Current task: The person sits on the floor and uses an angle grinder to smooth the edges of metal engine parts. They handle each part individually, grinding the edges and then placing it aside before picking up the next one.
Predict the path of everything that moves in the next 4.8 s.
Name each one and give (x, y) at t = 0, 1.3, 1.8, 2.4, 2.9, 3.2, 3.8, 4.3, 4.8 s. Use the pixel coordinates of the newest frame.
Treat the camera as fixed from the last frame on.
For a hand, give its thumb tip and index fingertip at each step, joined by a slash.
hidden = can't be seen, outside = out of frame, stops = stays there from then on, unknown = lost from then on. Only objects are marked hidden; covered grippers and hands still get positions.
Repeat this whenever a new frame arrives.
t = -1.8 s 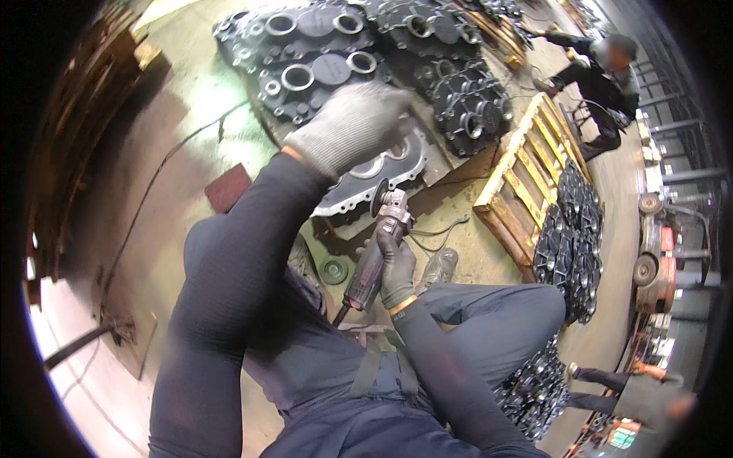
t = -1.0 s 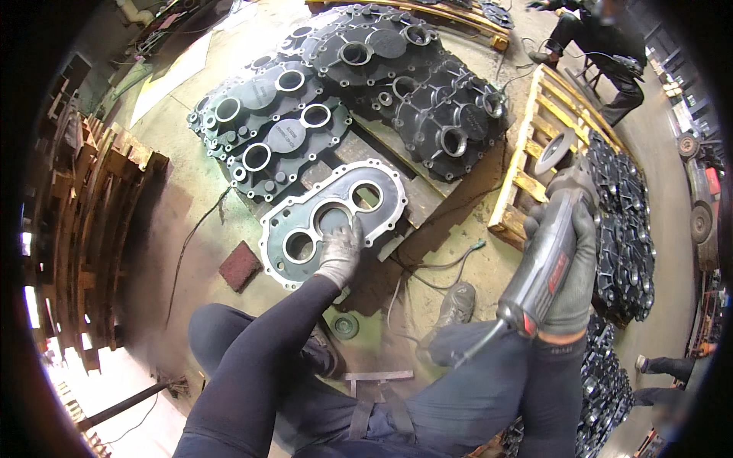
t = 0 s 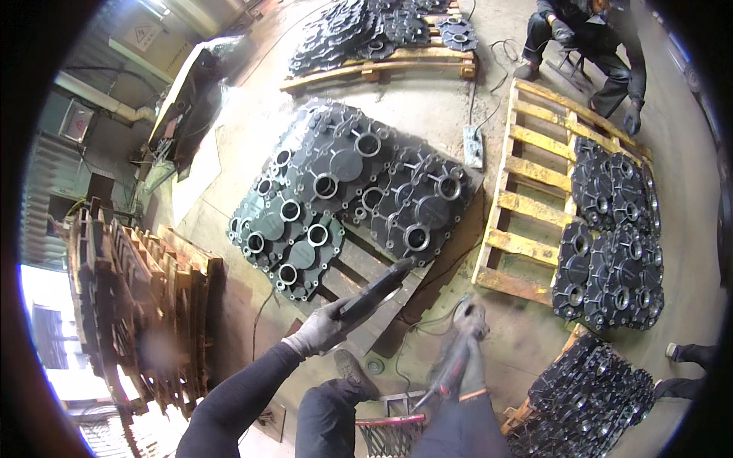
angle grinder: (458, 353) (444, 374) (439, 369) (468, 400) (550, 433) (543, 454) (535, 449) (580, 426) (580, 438)
dark oval metal gearbox cover: (361, 303) (386, 180) (383, 181) (362, 189) stops
dark oval metal gearbox cover: (628, 273) (628, 273) (628, 273) (628, 273) (628, 273) (628, 273) (628, 273) (628, 273) (660, 264)
left hand: (359, 322)/(362, 303) (372, 168)/(368, 159) (372, 208)/(386, 184) (369, 287)/(372, 270) (460, 364)/(462, 357) (516, 358)/(512, 347) (608, 311)/(612, 300) (613, 310)/(607, 303) (653, 273)/(650, 270)
right hand: (475, 336)/(462, 336) (465, 371)/(448, 368) (457, 361)/(441, 362) (488, 400)/(469, 387) (568, 430)/(551, 422) (559, 456)/(546, 440) outside/(537, 444) (583, 440)/(581, 418) (588, 443)/(581, 426)

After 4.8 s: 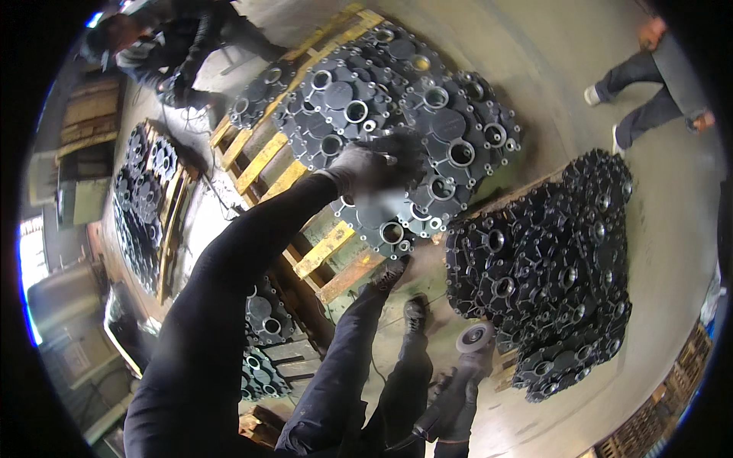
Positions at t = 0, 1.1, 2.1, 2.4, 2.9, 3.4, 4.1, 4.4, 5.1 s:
angle grinder: (456, 384) (415, 396) (336, 416) (333, 410) (329, 390) (336, 382) (331, 386) (318, 377) (314, 383)
dark oval metal gearbox cover: (387, 163) (267, 413) (303, 390) (315, 383) (321, 373) (307, 381) (314, 368) (305, 379) (307, 379)
left hand: (395, 173)/(395, 167) (265, 402)/(271, 400) (323, 405)/(323, 398) (331, 401)/(330, 398) (335, 394)/(334, 392) (310, 369)/(302, 367) (316, 350)/(317, 350) (307, 357)/(304, 355) (335, 407)/(328, 388)
right hand: (474, 381)/(454, 369) (417, 385)/(405, 386) (328, 410)/(334, 408) (322, 404)/(332, 401) (318, 384)/(329, 384) (324, 374)/(333, 376) (319, 376)/(329, 380) (312, 379)/(317, 368) (307, 385)/(306, 376)

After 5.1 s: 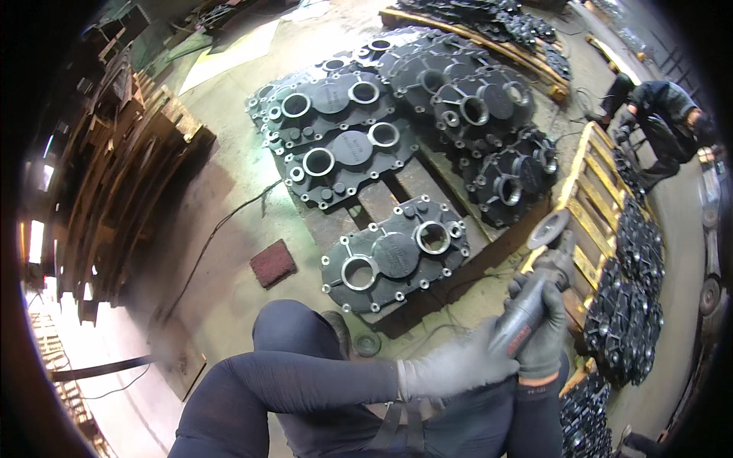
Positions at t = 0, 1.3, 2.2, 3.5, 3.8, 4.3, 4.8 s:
angle grinder: (530, 298) (510, 282) (489, 242) (498, 237) (499, 229) (512, 257) (499, 266)
left hand: (513, 366)/(494, 325) (456, 372)/(441, 353) (431, 362)/(427, 355) (440, 351)/(441, 347) (443, 350)/(445, 343) (444, 351)/(444, 344) (444, 362)/(444, 358)
right hand: (549, 289)/(527, 276) (493, 267)/(499, 264) (483, 252)/(498, 236) (488, 248)/(502, 233) (486, 238)/(496, 222) (491, 250)/(499, 254) (483, 248)/(484, 255)

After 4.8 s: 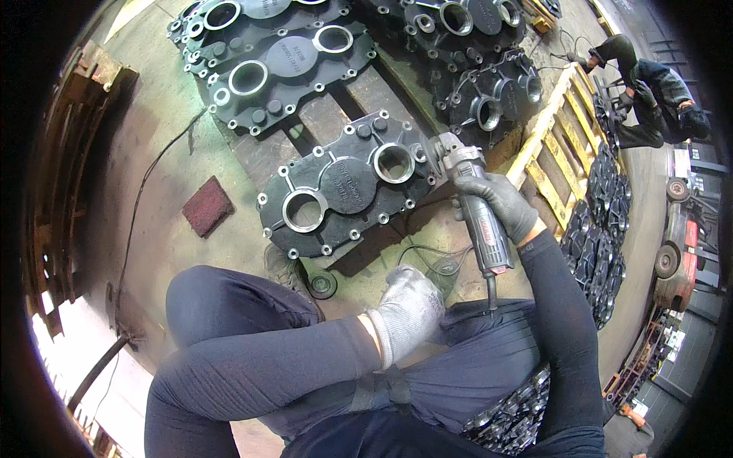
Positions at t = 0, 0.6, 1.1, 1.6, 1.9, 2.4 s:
angle grinder: (476, 204) (450, 183) (433, 195) (461, 175) (460, 191) (417, 230)
left hand: (413, 315)/(412, 310) (423, 325)/(419, 323) (427, 329)/(431, 316) (416, 324)/(412, 317) (413, 327)/(410, 320) (406, 327)/(403, 315)
right hand: (459, 181)/(456, 187) (420, 173)/(431, 174) (439, 213)/(441, 183) (438, 183)/(452, 163) (434, 175)/(442, 179) (399, 223)/(405, 228)

